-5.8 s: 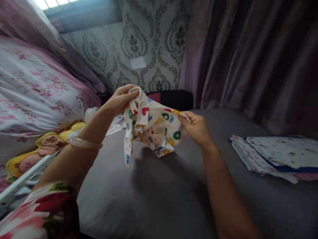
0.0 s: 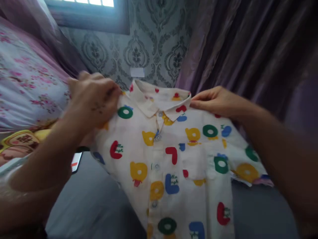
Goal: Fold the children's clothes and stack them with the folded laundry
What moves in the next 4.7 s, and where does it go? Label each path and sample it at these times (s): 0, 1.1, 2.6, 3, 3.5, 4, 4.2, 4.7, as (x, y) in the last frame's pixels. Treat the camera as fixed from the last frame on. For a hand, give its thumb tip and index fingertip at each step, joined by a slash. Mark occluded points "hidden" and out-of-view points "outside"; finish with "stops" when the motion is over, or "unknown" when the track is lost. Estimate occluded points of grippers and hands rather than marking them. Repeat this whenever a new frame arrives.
white child's shirt with colorful letters: (171, 166) (155, 163) (157, 163) (156, 162) (156, 156) stops
left hand: (124, 98)/(122, 102) (144, 128)/(143, 130) (164, 137)/(165, 133) (163, 137)/(165, 133) (144, 141)/(144, 136) (133, 162)/(128, 169) (135, 166)/(127, 173) (125, 160)/(120, 158)
right hand: (187, 104)/(186, 108) (168, 132)/(169, 133) (184, 135)/(184, 136) (188, 137)/(188, 137) (189, 151)/(189, 153) (177, 169)/(183, 178) (178, 172)/(182, 178) (181, 165)/(184, 166)

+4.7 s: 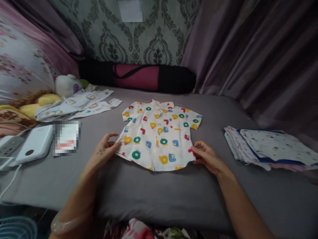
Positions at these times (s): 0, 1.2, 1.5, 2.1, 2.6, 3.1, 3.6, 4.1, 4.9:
left hand: (124, 141)/(120, 138) (131, 121)/(128, 125) (130, 114)/(128, 116) (130, 111)/(127, 111) (129, 108)/(129, 104) (129, 106)/(128, 108) (126, 114)/(130, 107) (125, 115)/(127, 106) (122, 113)/(124, 109)
right hand: (190, 148)/(194, 148) (175, 134)/(178, 125) (156, 145)/(158, 133) (147, 153)/(141, 147) (163, 107)/(169, 104) (147, 109)/(149, 104) (147, 108)/(150, 103) (138, 109)/(142, 103) (121, 134)/(128, 123)

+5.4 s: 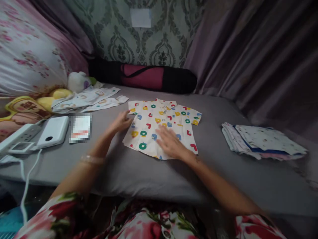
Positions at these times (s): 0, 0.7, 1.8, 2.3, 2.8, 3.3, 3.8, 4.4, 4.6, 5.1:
left hand: (134, 120)/(133, 113) (160, 150)/(160, 137) unknown
right hand: (157, 142)/(154, 132) (181, 163)/(177, 150) (191, 144)/(190, 142) (191, 149)/(193, 136) (187, 152)/(183, 137) (183, 149)/(179, 150) (172, 116)/(174, 111) (170, 109)/(173, 105) (169, 109)/(173, 105) (169, 105)/(173, 102)

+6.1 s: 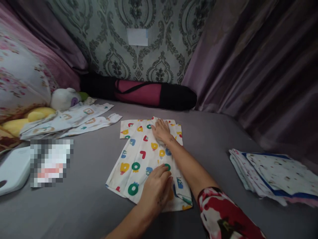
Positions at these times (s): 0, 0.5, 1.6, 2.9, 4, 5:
white child's shirt with colorful letters: (151, 159) (152, 160) (153, 161) (153, 161) (150, 165) (153, 167)
left hand: (170, 179)/(174, 176) (168, 176)/(172, 174) (166, 173)/(168, 174) (139, 154)/(140, 153) (121, 158)/(118, 164) (128, 163)/(130, 165)
right hand: (152, 126)/(155, 121) (153, 122)/(158, 118) (168, 149)/(172, 139) (172, 141)/(177, 134) (147, 127)/(147, 126) (137, 123)/(134, 124)

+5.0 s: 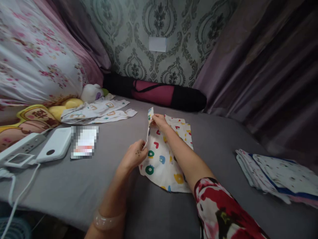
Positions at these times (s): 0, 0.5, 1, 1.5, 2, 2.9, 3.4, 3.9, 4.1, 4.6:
left hand: (146, 148)/(147, 151) (155, 153)/(157, 153) (156, 149)/(155, 153) (157, 162)/(161, 151) (158, 164)/(163, 155) (158, 149)/(160, 149) (147, 139)/(148, 140) (144, 138)/(145, 137) (144, 137)/(145, 138) (144, 139)/(144, 140)
right hand: (151, 118)/(149, 119) (171, 125)/(172, 119) unknown

